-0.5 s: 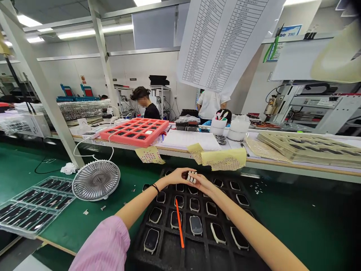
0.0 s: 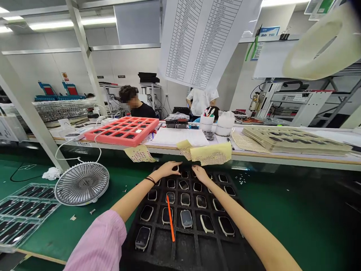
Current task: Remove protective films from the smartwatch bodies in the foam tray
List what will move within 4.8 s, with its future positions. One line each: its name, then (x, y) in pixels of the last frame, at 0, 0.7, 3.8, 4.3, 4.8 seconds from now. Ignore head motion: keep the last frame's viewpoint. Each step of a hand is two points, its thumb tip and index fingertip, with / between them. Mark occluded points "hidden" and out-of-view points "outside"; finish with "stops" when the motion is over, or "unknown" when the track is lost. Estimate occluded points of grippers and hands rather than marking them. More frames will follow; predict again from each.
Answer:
stack of silver smartwatch bodies: hidden (206, 175) (217, 178) (214, 181) (212, 178)
left hand: (181, 175)/(183, 163) (206, 178)/(211, 175) (216, 182)/(219, 180) (209, 181)/(218, 182) (208, 177)/(214, 172)
right hand: (192, 167)/(191, 168) (187, 186)/(186, 177) unknown

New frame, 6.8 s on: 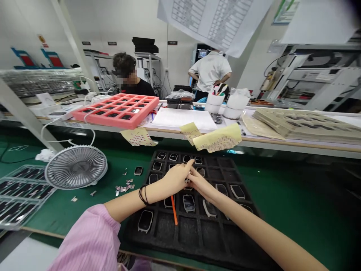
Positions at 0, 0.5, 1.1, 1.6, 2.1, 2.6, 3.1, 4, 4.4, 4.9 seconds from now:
stack of silver smartwatch bodies: (188, 179) (169, 172) (161, 177) (158, 181) (154, 194) (158, 193) (160, 189) (159, 189) (157, 191) (154, 196)
left hand: (185, 182)/(194, 160) (130, 179)/(131, 180) (136, 180)/(140, 179) (139, 194)/(146, 191) (146, 207)/(144, 199) (127, 174)/(129, 172) (124, 176)/(126, 175) (136, 182)/(142, 180) (146, 198)/(150, 198) (142, 202)/(148, 202)
right hand: (181, 173)/(180, 166) (170, 165)/(163, 165) (162, 167)/(154, 169) (158, 172)/(149, 173) (152, 187)/(147, 185) (155, 184)/(152, 179) (158, 180)/(153, 176) (158, 178)/(151, 176) (156, 182)/(149, 180) (152, 185)/(143, 184)

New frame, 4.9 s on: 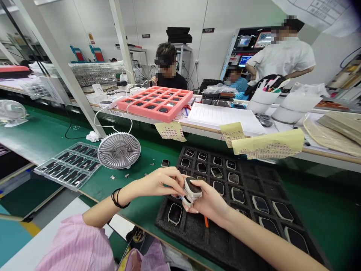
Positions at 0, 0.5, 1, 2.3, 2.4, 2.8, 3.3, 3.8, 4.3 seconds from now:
stack of silver smartwatch bodies: (192, 192) (189, 197) (184, 206) (191, 194) (191, 195) (191, 200) (185, 201) (190, 193) (190, 191)
left hand: (181, 195)/(187, 196) (183, 202)/(174, 189) (180, 208)/(172, 200) (180, 191)/(184, 192) (180, 191)/(186, 192) (183, 197)/(187, 199) (181, 202)/(177, 189) (164, 177)/(161, 177) unknown
right hand: (189, 180)/(178, 177) (187, 188)/(178, 182) (181, 198)/(172, 196) (190, 181)/(178, 187) (191, 182)/(180, 191) (190, 186)/(181, 197) (183, 191)/(174, 189) (188, 183)/(179, 177) (190, 180)/(178, 177)

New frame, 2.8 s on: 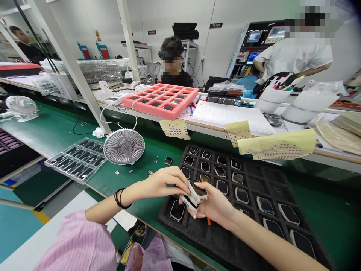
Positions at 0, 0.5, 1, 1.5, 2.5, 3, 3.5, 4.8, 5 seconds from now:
stack of silver smartwatch bodies: (194, 196) (188, 198) (193, 190) (193, 188) (200, 202) (231, 188) (247, 179) (251, 184) (257, 183)
left hand: (186, 193)/(190, 195) (184, 198)/(180, 186) (167, 174)/(164, 173) unknown
right hand: (193, 183)/(184, 194) (186, 188)/(177, 186) (191, 180)/(183, 174) (193, 178)/(181, 174) (198, 190)/(188, 198) (227, 180)/(217, 175) (247, 175)/(250, 161) (251, 184)/(243, 178) (255, 180)/(247, 175)

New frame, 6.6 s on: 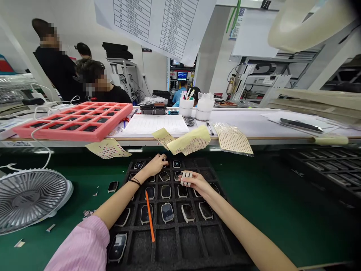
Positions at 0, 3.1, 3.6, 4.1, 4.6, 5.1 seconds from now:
stack of silver smartwatch bodies: (187, 178) (188, 175) (189, 176) (191, 173) (193, 170) (203, 169)
right hand: (182, 179)/(181, 173) (185, 180)/(183, 171) (185, 179)/(184, 171) (188, 175)/(186, 169) (190, 165)/(190, 166) (197, 170)/(198, 168)

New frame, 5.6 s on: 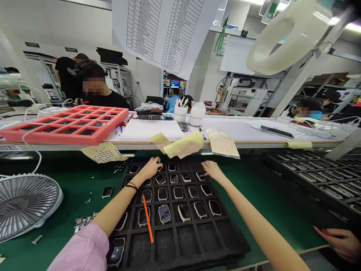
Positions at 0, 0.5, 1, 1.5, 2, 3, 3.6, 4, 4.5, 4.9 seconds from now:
stack of silver smartwatch bodies: hidden hidden hidden (175, 177) (161, 174) (148, 181) (130, 180) (130, 180) (127, 197) (124, 195)
left hand: (157, 166)/(161, 169) (161, 163)/(165, 163) (189, 167)/(189, 162) (172, 183)/(178, 177) (163, 180)/(165, 173) (147, 186)/(152, 179) (126, 189)/(136, 184) (127, 189)/(135, 176) (125, 202)/(134, 179) (92, 217)/(95, 214)
right hand: (200, 164)/(200, 166) (193, 160)/(192, 159) (189, 182)/(183, 178) (184, 188)/(182, 177) (185, 188)/(181, 179) (185, 190)/(182, 182) (184, 190)/(181, 182) (173, 190)/(169, 183) (114, 197)/(119, 185) (121, 187)/(118, 185)

